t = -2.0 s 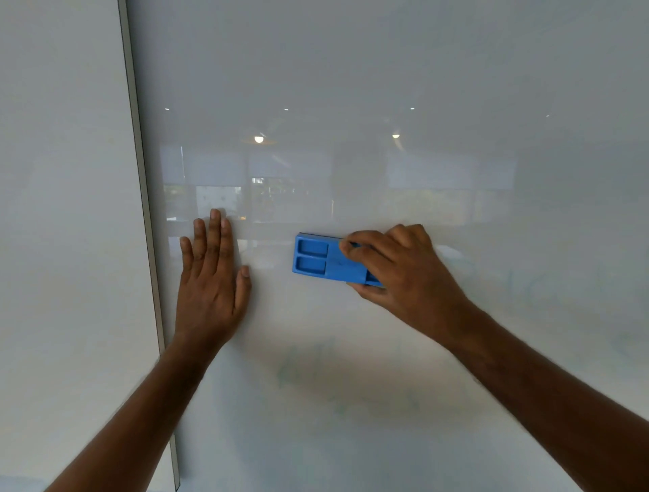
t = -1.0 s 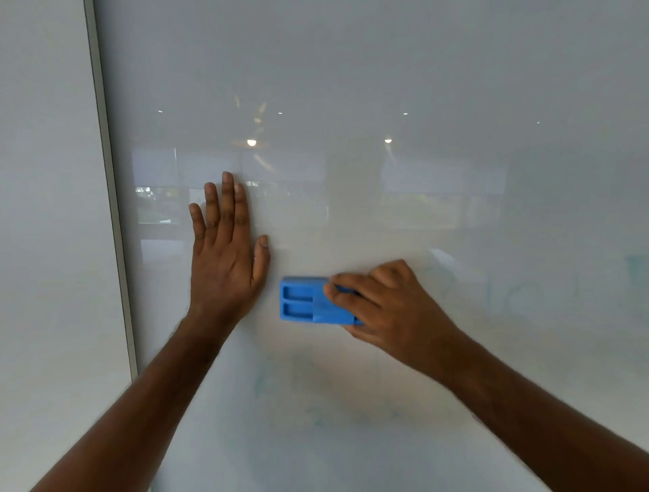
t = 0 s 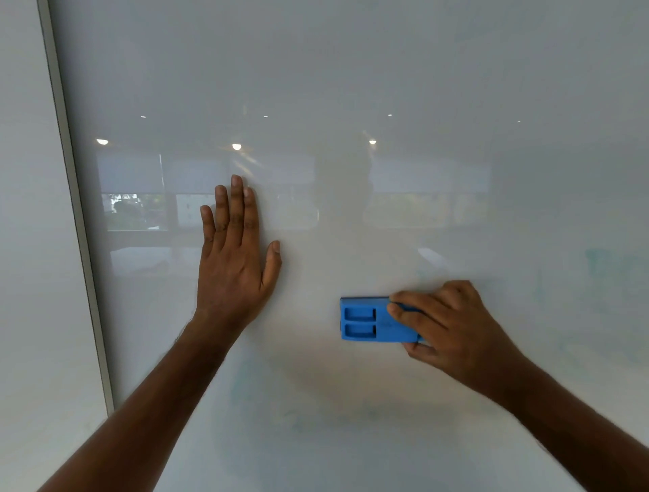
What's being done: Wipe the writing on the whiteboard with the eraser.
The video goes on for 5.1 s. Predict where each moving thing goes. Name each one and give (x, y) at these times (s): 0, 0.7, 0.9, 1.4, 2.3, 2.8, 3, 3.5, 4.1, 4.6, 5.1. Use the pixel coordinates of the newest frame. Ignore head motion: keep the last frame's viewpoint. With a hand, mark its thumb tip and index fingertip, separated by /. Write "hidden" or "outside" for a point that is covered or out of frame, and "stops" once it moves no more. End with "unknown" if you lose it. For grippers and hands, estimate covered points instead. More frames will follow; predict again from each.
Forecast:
blue whiteboard eraser: (390, 320) (404, 313) (437, 275) (440, 314) (468, 288) (473, 316) (489, 276) (512, 310) (534, 313) (540, 284) (582, 245)
left hand: (268, 237)/(239, 187) (283, 236)/(249, 188) (294, 232)/(258, 183) (321, 227)/(289, 177) (363, 234)/(339, 182) (386, 240)/(363, 188) (400, 237)/(378, 183) (409, 234)/(388, 180) (434, 236)/(411, 181) (451, 245)/(427, 191) (459, 252)/(436, 197)
right hand: (406, 327)/(396, 303) (421, 325)/(417, 295) (442, 289)/(448, 256) (452, 330)/(450, 301) (473, 301)/(478, 269) (487, 329)/(482, 301) (501, 291)/(503, 259) (526, 320)/(527, 289) (548, 325)/(549, 296) (548, 303)/(555, 270) (580, 268)/(605, 234)

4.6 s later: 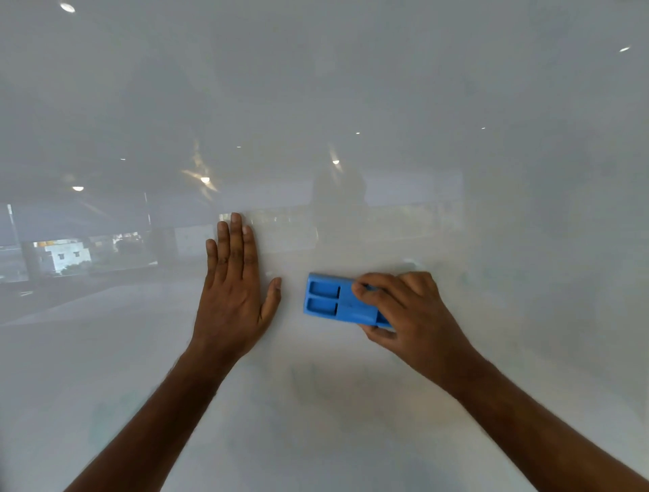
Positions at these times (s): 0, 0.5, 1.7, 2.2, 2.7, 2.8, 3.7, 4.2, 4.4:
blue whiteboard eraser: (353, 301) (383, 261) (434, 270) (427, 309) (432, 272) (442, 302) (484, 305) (473, 277) (497, 299)
left hand: (274, 273)/(240, 225) (283, 278)/(250, 231) (302, 271)/(269, 224) (318, 260)/(286, 211) (340, 243)/(308, 194) (340, 244)/(309, 193) (353, 247)/(317, 196) stops
right hand: (366, 318)/(360, 288) (388, 283)/(394, 250) (441, 285)/(447, 251) (443, 327)/(440, 293) (447, 297)/(450, 263) (458, 321)/(456, 287) (502, 321)/(505, 285) (483, 303)/(493, 262) (507, 326)/(516, 286)

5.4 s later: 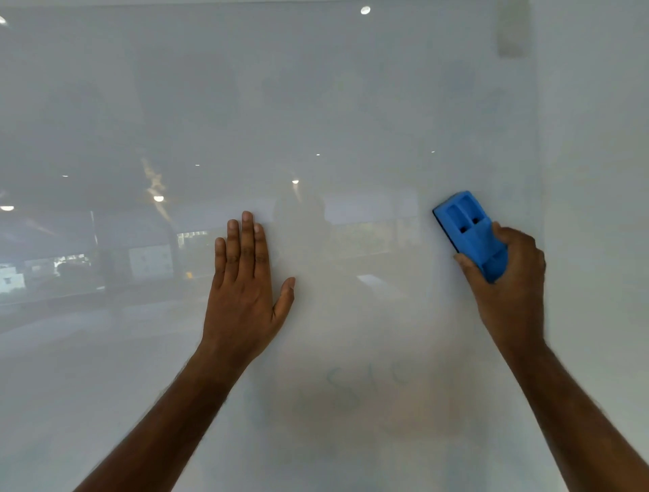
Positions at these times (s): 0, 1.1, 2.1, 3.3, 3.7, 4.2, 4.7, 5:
blue whiteboard eraser: (474, 236) (491, 191) (436, 282) (485, 365) (370, 365) (335, 370) (325, 353) (318, 418)
left hand: (286, 273)/(251, 225) (286, 275)/(254, 226) (242, 289)/(210, 239) (240, 299)/(213, 248) (195, 315)/(165, 264) (165, 314)/(129, 263) (148, 317)/(114, 268) (110, 320)/(73, 271)
right hand: (461, 259)/(496, 231) (466, 200)/(505, 193) (431, 304)/(463, 273) (455, 374)/(499, 359) (359, 387)/(396, 354) (334, 395)/(352, 355) (322, 380)/(337, 340) (334, 439)/(320, 394)

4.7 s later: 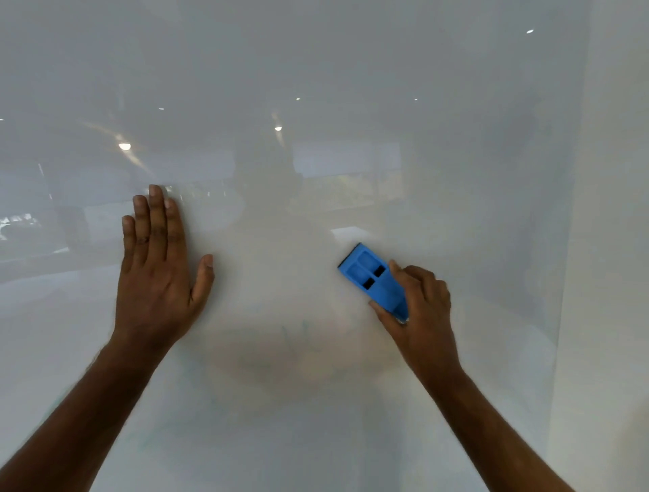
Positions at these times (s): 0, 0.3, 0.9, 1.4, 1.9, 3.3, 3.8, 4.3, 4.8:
blue whiteboard eraser: (376, 282) (368, 341) (312, 352) (266, 306) (261, 313) (137, 346) (142, 389) (113, 437) (61, 462)
left hand: (204, 252)/(162, 200) (165, 255)/(118, 203) (134, 274)/(93, 219) (117, 289)/(81, 231) (83, 305)/(44, 249) outside outside stops
right hand: (372, 307)/(390, 269) (380, 358)/(373, 318) (329, 363)/(312, 331) (275, 330)/(263, 289) (276, 327)/(260, 288) (163, 359)/(135, 321) (165, 393)/(130, 361) (145, 435)/(102, 415) (109, 457)/(58, 445)

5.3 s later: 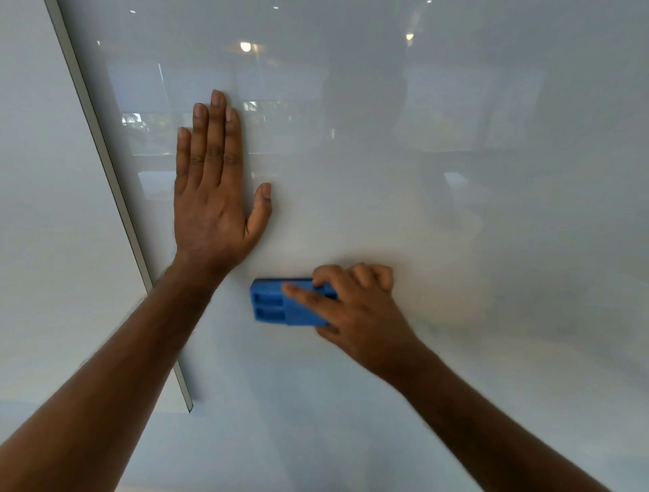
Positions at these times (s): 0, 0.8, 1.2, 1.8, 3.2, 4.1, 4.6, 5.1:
blue whiteboard eraser: (297, 302) (341, 301) (407, 353) (396, 350) (464, 310) (513, 340) (606, 260) (609, 348)
left hand: (258, 175)/(218, 112) (258, 176)/(218, 114) (258, 176)/(218, 114) (290, 222)/(242, 170) (387, 209)/(360, 142) (437, 214)/(410, 150) (479, 211)/(448, 146) (508, 213)/(489, 143)
right hand: (322, 319)/(293, 280) (362, 316)/(341, 278) (432, 359)/(403, 334) (423, 356)/(393, 333) (481, 326)/(467, 287) (533, 356)/(527, 321) (606, 284)/(637, 233) (621, 364)/(630, 321)

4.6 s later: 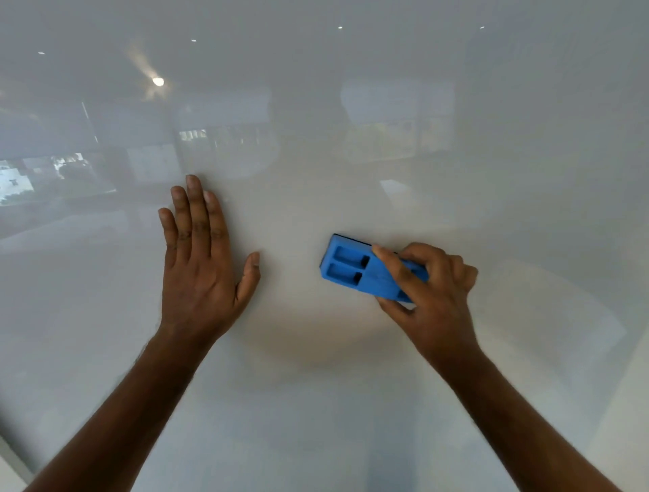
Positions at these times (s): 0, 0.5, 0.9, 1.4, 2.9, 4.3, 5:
blue whiteboard eraser: (373, 270) (412, 344) (404, 289) (463, 309) (554, 305) (548, 236) (514, 299)
left hand: (252, 243)/(200, 190) (281, 240)/(233, 185) (308, 238)/(259, 182) (333, 243)/(284, 186) (393, 235)/(362, 176) (364, 236)/(333, 177) (324, 246)/(290, 187)
right hand: (383, 291)/(384, 245) (432, 355)/(415, 318) (414, 317)/(410, 272) (471, 323)/(472, 282) (553, 314)/(582, 276) (520, 262)/(571, 221) (508, 317)/(533, 272)

